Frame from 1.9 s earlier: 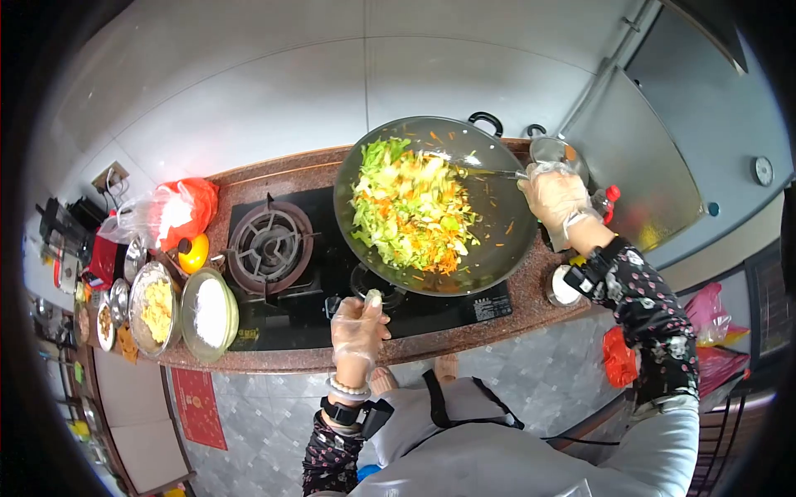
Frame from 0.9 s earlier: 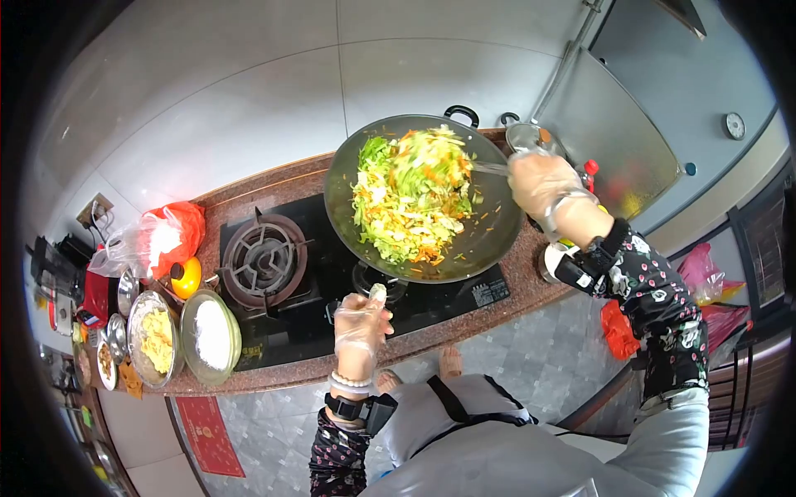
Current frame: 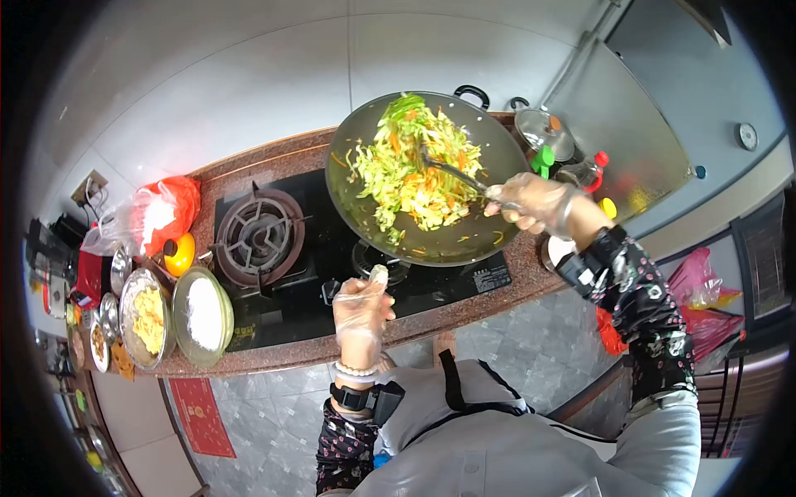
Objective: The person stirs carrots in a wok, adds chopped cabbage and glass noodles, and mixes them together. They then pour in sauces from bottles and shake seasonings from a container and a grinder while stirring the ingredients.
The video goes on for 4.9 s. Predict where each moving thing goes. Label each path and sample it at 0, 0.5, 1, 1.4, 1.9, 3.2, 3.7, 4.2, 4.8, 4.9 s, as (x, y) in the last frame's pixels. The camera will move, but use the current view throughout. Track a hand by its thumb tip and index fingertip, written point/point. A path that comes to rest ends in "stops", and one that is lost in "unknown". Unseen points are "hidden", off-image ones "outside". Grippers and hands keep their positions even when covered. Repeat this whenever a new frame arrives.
metal spatula: (463, 178) (466, 174) (490, 185) (496, 170) (467, 134) (464, 188) (498, 202) (544, 229) (557, 232) (563, 229)
translucent green bowl: (201, 316) (201, 316) (201, 316) (201, 316) (201, 316) (202, 317) (209, 319) (367, 147) (416, 104) (397, 109)
white glass noodles: (204, 313) (204, 313) (204, 313) (204, 313) (204, 313) (206, 313) (214, 317) (352, 163) (431, 199) (431, 199)
left hand: (382, 277)/(372, 288) (386, 271)/(377, 293) (385, 273)/(380, 299) (384, 275)/(356, 287) (383, 276)/(332, 276) (218, 342)/(228, 337) (219, 379)/(219, 367) (348, 186)/(330, 126) (396, 142)/(413, 64) (372, 145)/(377, 76)
right hand: (490, 191)/(495, 213) (497, 185)/(507, 185) (541, 178)/(540, 180) (546, 156)/(539, 158) (500, 141)/(501, 137) (522, 199)/(507, 187) (545, 228)/(536, 215) (571, 266)/(569, 247) (578, 268)/(575, 250) (585, 267)/(583, 248)

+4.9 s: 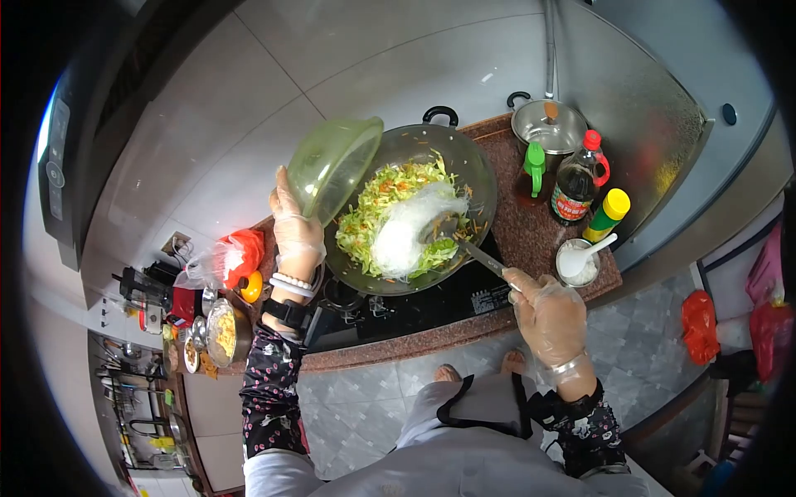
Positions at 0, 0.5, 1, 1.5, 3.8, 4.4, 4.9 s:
metal spatula: (478, 253) (472, 260) (464, 264) (455, 263) hidden (316, 332) (436, 233)
translucent green bowl: (333, 170) (348, 181) (344, 168) (254, 261) (171, 361) (173, 356) (175, 352)
left hand: (307, 210)/(278, 171) (311, 217)/(288, 170) (305, 219)/(282, 171) (261, 301)/(270, 288) (178, 368)/(180, 368) (170, 365)/(174, 355) (294, 336)/(307, 329)
right hand: (518, 296)/(513, 273) (511, 308)/(507, 284) (505, 314)/(499, 288) (499, 312)/(488, 286) (241, 348)/(245, 346) (326, 383)/(338, 384) (441, 261)/(448, 247)

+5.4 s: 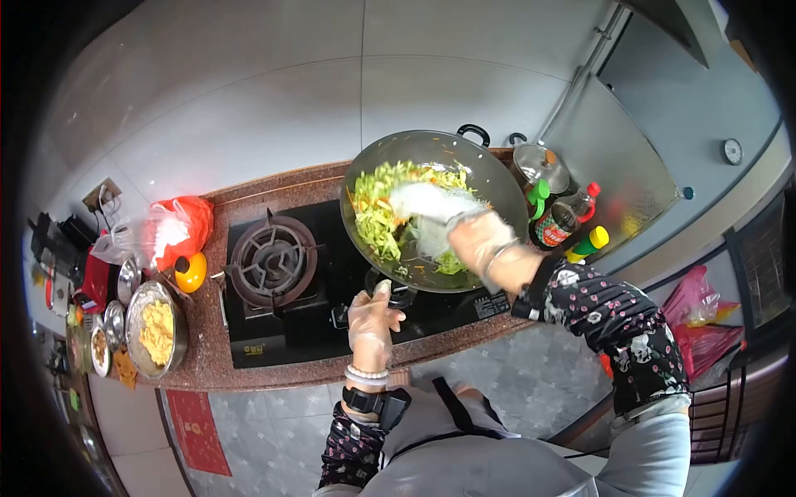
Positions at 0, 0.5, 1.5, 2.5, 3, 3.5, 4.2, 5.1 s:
metal spatula: (506, 202) (507, 170) (505, 240) (524, 201) (485, 181) (471, 243) (525, 202) (500, 228)
white glass noodles: (433, 209) (438, 237) (433, 218) (404, 221) (406, 205) (397, 232) (408, 236) (401, 239)
shredded cabbage and carrots: (398, 205) (424, 206) (418, 216) (424, 210) (417, 209) (411, 209) (434, 211) (434, 212)
right hand: (467, 232)/(467, 229) (542, 165)/(546, 169) (539, 217)/(541, 216) (564, 183)/(563, 177) (519, 180)/(516, 180) (512, 250)/(514, 245) (558, 204)/(557, 215) (548, 242)/(538, 231)

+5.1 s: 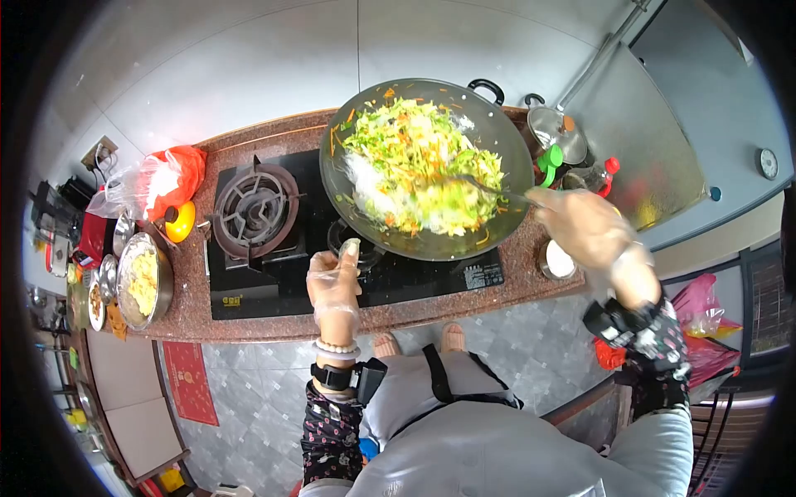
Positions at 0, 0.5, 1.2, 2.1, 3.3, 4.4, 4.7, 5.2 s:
metal spatula: (491, 190) (520, 137) (492, 174) (479, 207) (538, 159) (462, 125) (513, 183) (459, 168)
white glass noodles: (379, 193) (363, 175) (370, 213) (380, 216) (383, 206) (383, 200) (381, 211) (391, 208)
shredded cabbage and carrots: (420, 165) (422, 171) (424, 187) (418, 180) (430, 170) (435, 174) (434, 185) (422, 173)
right hand: (548, 215)/(538, 200) (585, 150)/(579, 146) (570, 176)/(553, 158) (534, 230)/(532, 221) (596, 157)/(593, 162) (488, 148)/(485, 136) (571, 206)/(561, 193) (486, 189)/(483, 179)

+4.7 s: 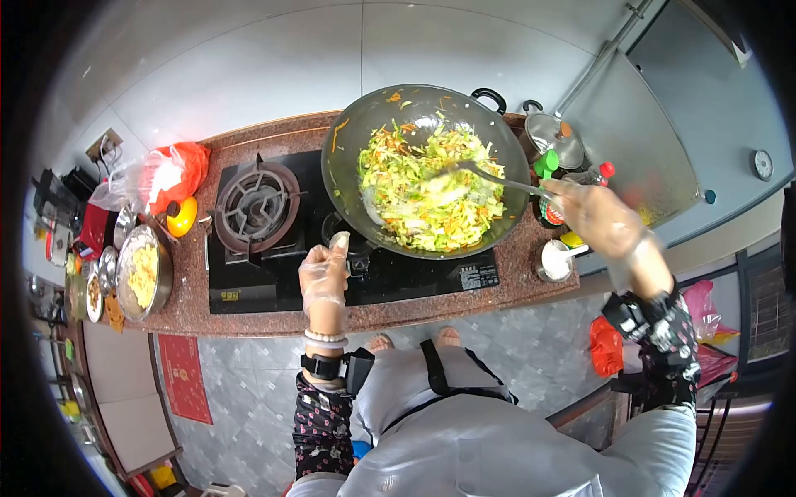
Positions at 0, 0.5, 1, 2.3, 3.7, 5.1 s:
metal spatula: (504, 181) (451, 168) (456, 207) (513, 242) stops
white glass noodles: (376, 205) (386, 204) (397, 197) hidden hidden hidden
shredded cabbage and carrots: (430, 186) (422, 176) (426, 174) (422, 165) stops
green and yellow sauce bottle: (572, 239) (572, 239) (572, 239) (680, 275) (520, 164) (560, 139)
left hand: (344, 235)/(335, 264) (346, 235)/(337, 262) (358, 251)/(346, 274) (631, 258)/(633, 254) (484, 201)/(478, 165) (530, 141)/(536, 121)
right hand: (559, 202)/(550, 190) (478, 187)/(476, 178) (490, 227)/(485, 216) (661, 295)/(676, 267) (509, 217)/(519, 164) (559, 137)/(556, 113)

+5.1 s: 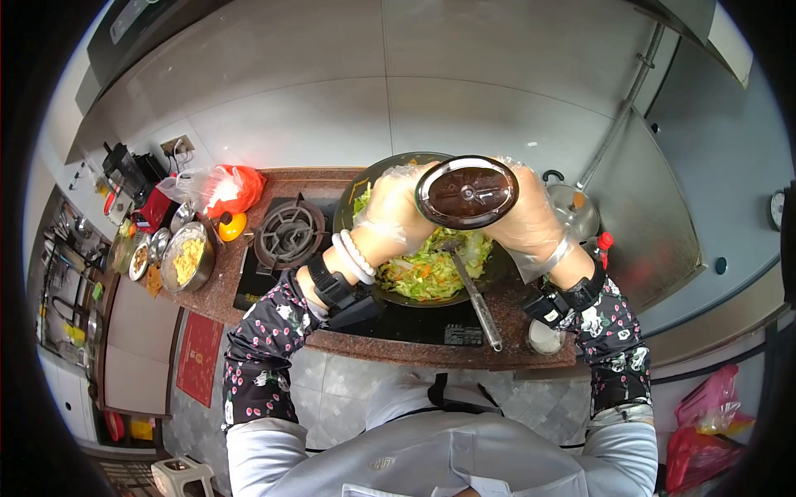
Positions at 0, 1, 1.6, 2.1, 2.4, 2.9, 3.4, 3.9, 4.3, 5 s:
green and yellow sauce bottle: (463, 199) (452, 206) (535, 194) (582, 268) (565, 292) stops
pull-out spice drawer: hidden hidden hidden hidden hidden hidden (505, 366) (504, 381) (502, 406) (502, 406)
left hand: (450, 203)/(454, 186) (443, 208)/(450, 184) (519, 231)/(495, 180) (575, 273)/(595, 244) (579, 279)/(578, 271) (616, 305)/(599, 277) (543, 391)/(530, 347) (456, 410)/(456, 400) (476, 425)/(473, 418) (486, 424)/(479, 419)
right hand: (463, 198)/(460, 177) (462, 202)/(470, 186) (538, 220)/(550, 194) (651, 334)/(641, 328) (641, 378)/(634, 375) (516, 404)/(522, 372) (497, 384)/(504, 361) (498, 410)/(509, 392) (666, 463)/(676, 442) (683, 453)/(693, 432)

